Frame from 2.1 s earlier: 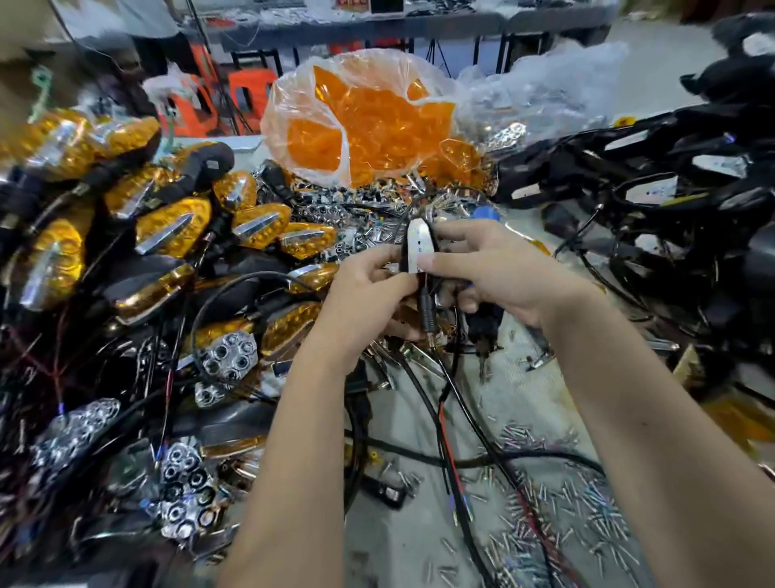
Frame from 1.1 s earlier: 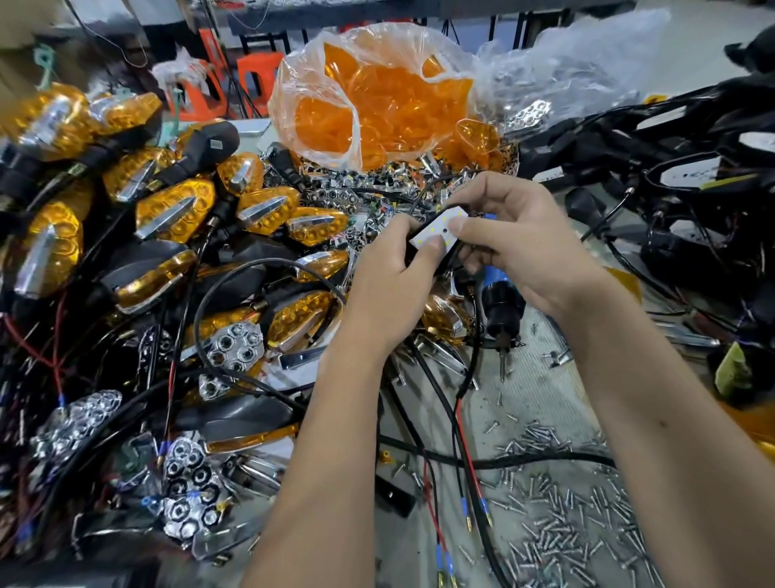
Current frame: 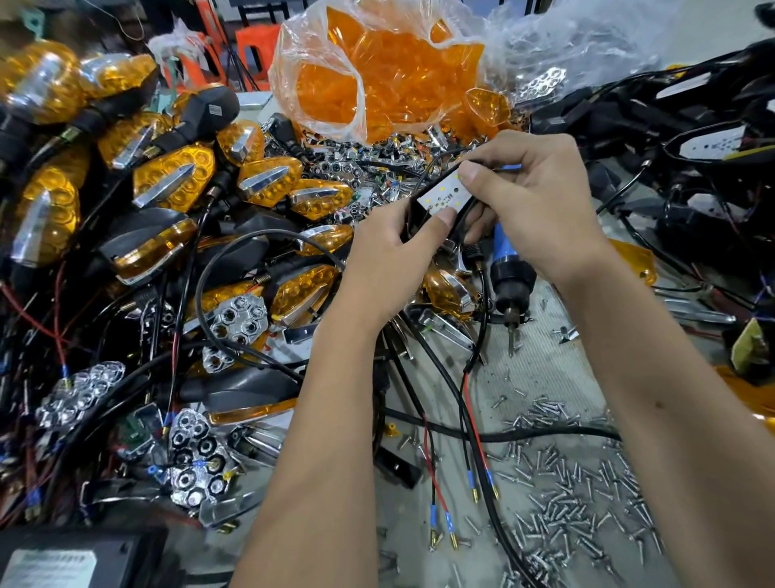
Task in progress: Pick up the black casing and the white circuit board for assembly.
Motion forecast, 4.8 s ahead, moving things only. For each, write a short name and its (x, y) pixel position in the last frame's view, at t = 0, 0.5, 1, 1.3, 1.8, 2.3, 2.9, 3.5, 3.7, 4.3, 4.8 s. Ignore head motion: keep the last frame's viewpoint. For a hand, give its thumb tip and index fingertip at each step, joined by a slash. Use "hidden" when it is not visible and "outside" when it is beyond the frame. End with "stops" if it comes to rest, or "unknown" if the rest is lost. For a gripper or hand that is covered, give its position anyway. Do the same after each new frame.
black lamp casing with white circuit board and cable: (441, 201) (436, 200) (438, 194) (444, 194) (456, 249) (461, 258) (455, 256) (349, 219) stops
blue electric screwdriver: (510, 261) (510, 261) (510, 261) (510, 261) (510, 261) (510, 261) (510, 261) (510, 261) (514, 256) (526, 229) (535, 209)
left hand: (448, 204)/(445, 234) (449, 202)/(431, 222) (448, 195)/(435, 205) (451, 198)/(448, 208) (468, 232)/(483, 213) (468, 245)/(491, 232) (459, 235)/(478, 255) (347, 205)/(364, 204) (347, 206)/(363, 205) (345, 213)/(357, 210) (338, 206)/(355, 205)
right hand: (463, 170)/(455, 182) (454, 165)/(443, 171) (453, 160)/(444, 167) (459, 163)/(448, 169) (458, 220)/(449, 219) (462, 225)/(474, 220) (461, 220)/(462, 218) (474, 200)/(468, 205) (461, 226)/(454, 235) (442, 218)/(440, 224) (362, 186)/(335, 181)

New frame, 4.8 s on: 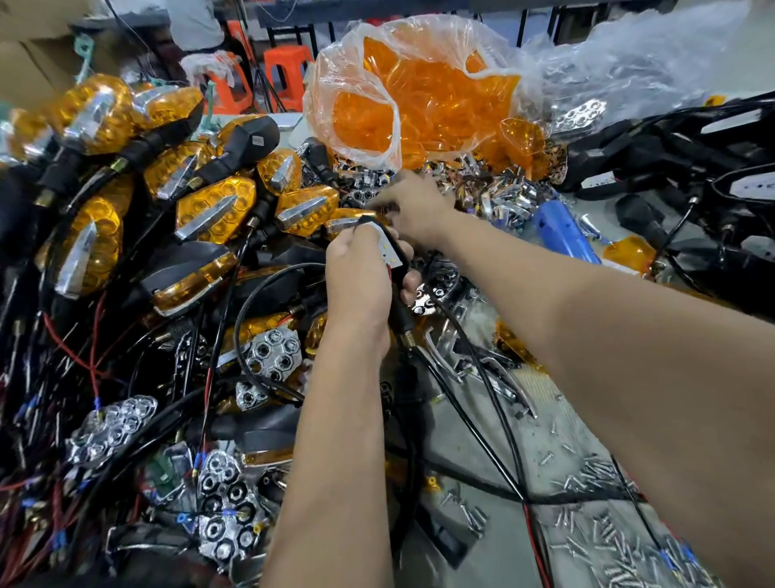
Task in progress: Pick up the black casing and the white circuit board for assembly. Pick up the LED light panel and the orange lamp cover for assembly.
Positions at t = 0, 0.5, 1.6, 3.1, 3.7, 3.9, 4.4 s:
black lamp casing with white circuit board and cable: (389, 255) (400, 258) (462, 284) (465, 294) (464, 298) (464, 299) (458, 275)
chrome LED reflector panel: hidden (457, 176) (468, 268) (468, 279) (467, 286) (465, 288) (457, 264)
left hand: (376, 240)/(393, 240) (392, 241)/(415, 247) (458, 249)/(495, 261) (463, 250)/(496, 250) (464, 253)/(500, 259) (467, 266)/(495, 259) (442, 225)/(457, 233)
right hand: (394, 214)/(367, 207) (455, 194)/(452, 180) (463, 262)/(452, 227) (462, 281)/(457, 242) (457, 289)/(460, 252) (454, 289)/(454, 252) (451, 254)/(487, 220)

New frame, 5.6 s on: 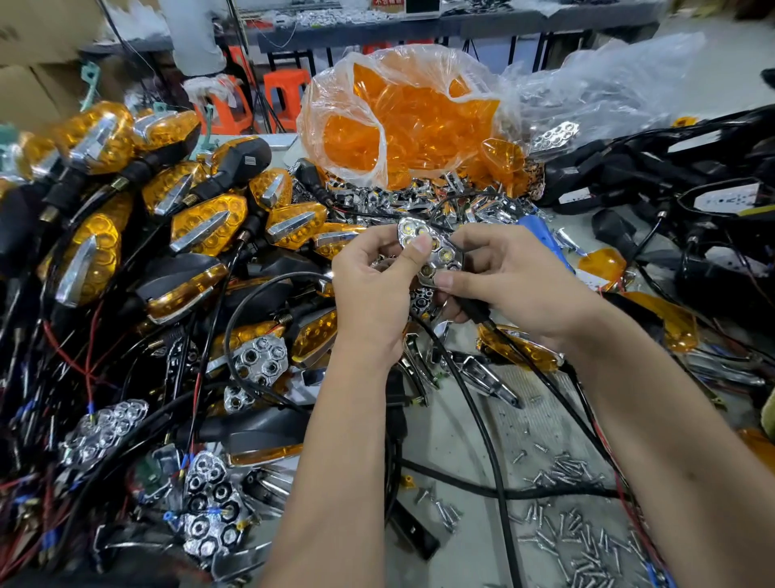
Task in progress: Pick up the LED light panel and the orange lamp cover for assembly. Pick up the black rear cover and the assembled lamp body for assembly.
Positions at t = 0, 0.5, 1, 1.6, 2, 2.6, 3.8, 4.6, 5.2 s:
black lamp casing with white circuit board and cable: (434, 263) (440, 268) (432, 259) (404, 279) (416, 276) (424, 275) (434, 296) (437, 302) (435, 308)
chrome LED reflector panel: (429, 251) (434, 259) (426, 247) (402, 272) (414, 269) (421, 265) (431, 286) hidden hidden
orange lamp cover with chrome strip: (518, 347) (518, 347) (518, 347) (539, 375) (493, 263) (490, 318) (459, 262) (445, 280) (436, 294)
left hand: (426, 239)/(420, 240) (433, 238)/(423, 244) (415, 229)/(436, 234) (401, 250)/(399, 244) (415, 249)/(423, 245) (416, 238)/(427, 236) (435, 262)/(453, 261) (432, 263)/(458, 263) (414, 226)/(467, 261)
right hand: (435, 276)/(441, 267) (444, 266)/(448, 280) (436, 263)/(432, 282) (509, 375)/(505, 338) (484, 247)/(477, 235) (425, 276)/(444, 306) (450, 228)/(441, 222) (424, 239)/(434, 247) (414, 264)/(427, 226)

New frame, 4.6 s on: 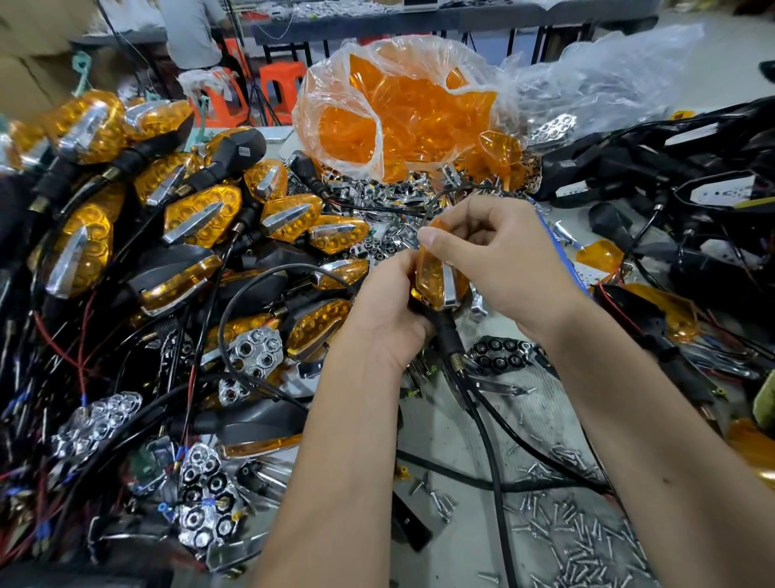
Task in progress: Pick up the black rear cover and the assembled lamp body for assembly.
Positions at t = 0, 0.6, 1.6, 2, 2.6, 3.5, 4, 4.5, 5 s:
black lamp casing with white circuit board and cable: (434, 295) (431, 300) (435, 272) (415, 265) (392, 270) (438, 288) (440, 291) (429, 294) (388, 284)
orange lamp cover with chrome strip: (441, 272) (431, 285) (431, 259) (405, 275) (386, 289) (435, 296) (440, 301) (426, 269) hidden
left hand: (428, 255)/(454, 255) (410, 217)/(463, 252) (392, 200)/(413, 237) (328, 206)/(389, 246) (296, 211)/(336, 264) (359, 192)/(424, 264) (379, 211)/(414, 263) (343, 204)/(414, 254) (330, 241)/(374, 270)
right hand: (420, 230)/(430, 238) (410, 256)/(423, 217) (407, 249)/(429, 264) (395, 306)/(427, 278) (383, 314)/(397, 269) (454, 242)/(441, 267) (452, 239)/(442, 271) (445, 266)/(433, 282) (402, 224)/(409, 270)

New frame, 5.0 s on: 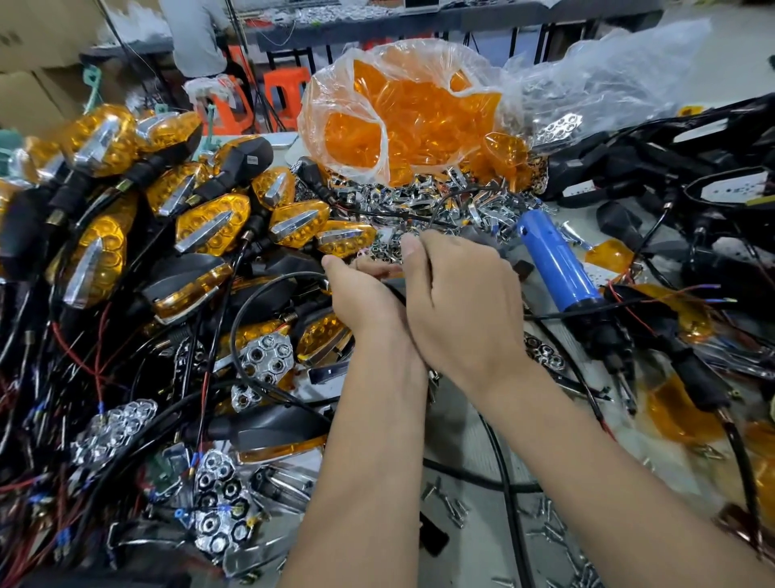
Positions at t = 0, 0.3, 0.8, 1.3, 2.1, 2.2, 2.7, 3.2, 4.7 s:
black lamp casing with white circuit board and cable: (397, 289) (446, 282) hidden hidden (458, 266) (464, 270) (436, 264) (406, 294) (423, 287)
orange lamp cover with chrome strip: hidden hidden hidden hidden hidden hidden (435, 245) (403, 276) (432, 313)
left hand: (338, 247)/(383, 275) (379, 219)/(432, 268) (380, 201)/(413, 277) (408, 211)/(430, 268) (413, 209)/(449, 268) (421, 213)/(451, 275) (365, 205)/(415, 241) (291, 229)/(347, 270) (332, 218)/(395, 266)
right hand: (410, 230)/(418, 275) (464, 200)/(476, 276) (447, 203)/(464, 279) (475, 209)/(485, 272) (487, 200)/(487, 274) (493, 205)/(492, 277) (425, 284)/(437, 258) (407, 317)/(408, 266) (438, 247)/(440, 293)

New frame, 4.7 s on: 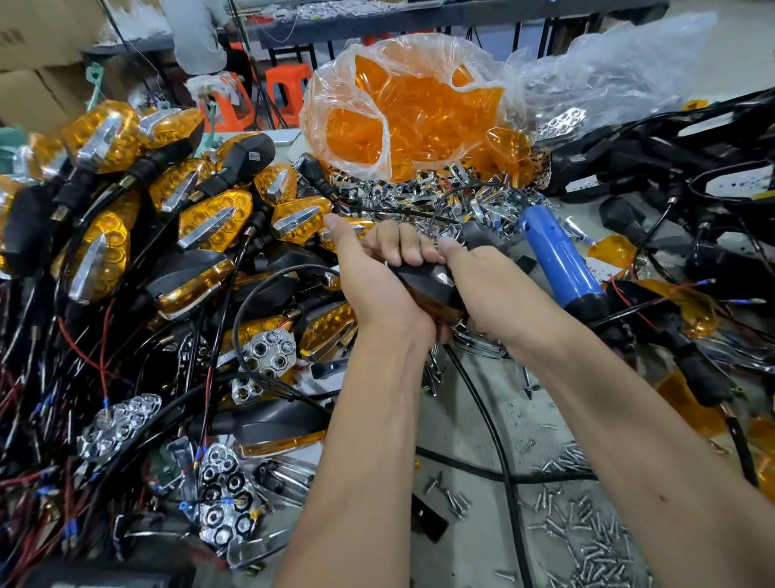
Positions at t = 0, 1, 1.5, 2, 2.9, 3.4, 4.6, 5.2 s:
black lamp casing with white circuit board and cable: (425, 282) (399, 262) (404, 262) (408, 273) (424, 265) (432, 266) (433, 278) (439, 279)
orange lamp cover with chrome strip: (434, 308) (392, 273) (394, 274) (405, 287) (413, 280) (419, 281) hidden hidden
left hand: (334, 214)/(396, 261) (316, 228)/(370, 255) (318, 240)/(392, 246) (335, 230)/(386, 258) (404, 236)/(413, 243) (425, 240)/(416, 244) (369, 200)/(424, 246) (384, 199)/(433, 252)
right hand: (440, 242)/(442, 288) (409, 305)/(423, 267) (426, 308)/(437, 269) (445, 316)/(436, 270) (546, 434)/(549, 416) (543, 413)/(543, 417) (446, 257)/(446, 259) (444, 262)/(455, 262)

